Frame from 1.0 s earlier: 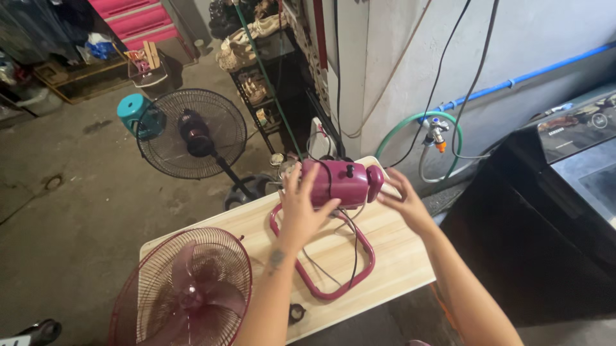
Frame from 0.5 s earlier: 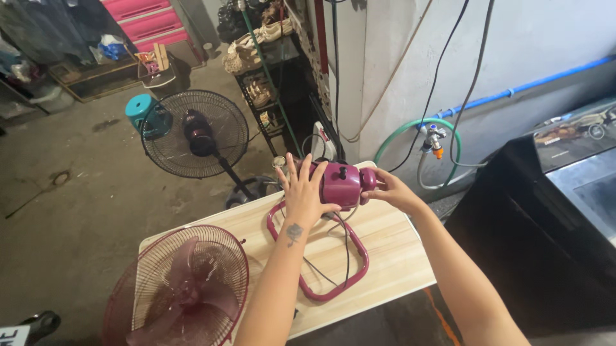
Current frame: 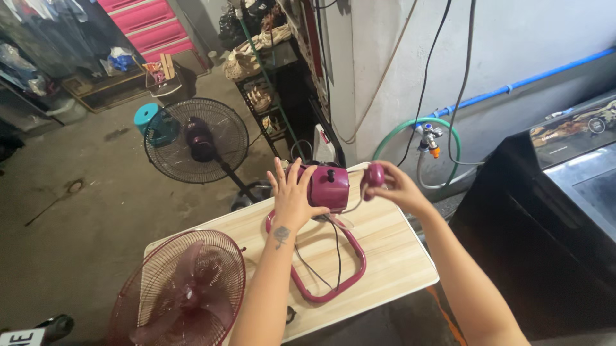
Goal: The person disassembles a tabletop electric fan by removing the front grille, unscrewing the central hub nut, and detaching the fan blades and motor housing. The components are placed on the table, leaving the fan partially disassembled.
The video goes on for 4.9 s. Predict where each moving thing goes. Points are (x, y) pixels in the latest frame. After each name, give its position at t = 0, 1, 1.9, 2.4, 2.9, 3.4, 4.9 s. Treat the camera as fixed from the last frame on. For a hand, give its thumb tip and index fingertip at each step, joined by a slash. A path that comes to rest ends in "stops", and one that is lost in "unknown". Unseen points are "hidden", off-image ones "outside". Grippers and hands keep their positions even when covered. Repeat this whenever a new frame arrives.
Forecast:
maroon fan motor housing with stand: (325, 189) (313, 191) (313, 191) (313, 191) (313, 191) (313, 191) (308, 204)
black fan power cord: (339, 256) (339, 256) (248, 239) (341, 201) (428, 277) (385, 213) (398, 221)
left hand: (328, 214)/(314, 167) (275, 216)/(258, 194) (250, 271)/(256, 272) (228, 272)/(230, 269) (300, 288)/(301, 293) (330, 274)/(326, 274) (317, 311)/(313, 292)
right hand: (370, 193)/(371, 165) (372, 205)/(368, 197) (260, 192)/(255, 200) (412, 88)/(397, 81) (411, 199)/(403, 200) (385, 238)/(388, 218) (348, 289)/(345, 285)

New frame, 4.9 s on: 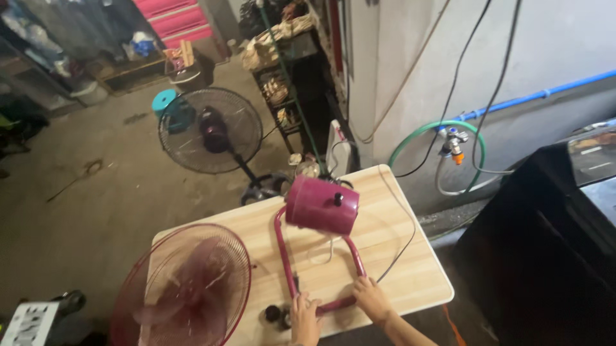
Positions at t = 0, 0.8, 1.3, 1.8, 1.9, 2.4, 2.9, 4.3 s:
small maroon switch cover: hidden hidden hidden hidden hidden (355, 228) (373, 244) (375, 227)
left hand: (324, 320)/(321, 299) (297, 200)/(273, 187) (293, 194)/(276, 173) (294, 202)/(277, 181) (294, 202)/(278, 183) (325, 220)/(315, 194) (331, 212)/(330, 203) (333, 233)/(325, 196)
right hand: (358, 299)/(355, 294) (335, 223)/(357, 189) (327, 249)/(357, 206) (372, 225)/(377, 215) (370, 219)/(369, 214) (355, 237)/(355, 214) (380, 254)/(374, 232) (363, 246)/(376, 218)

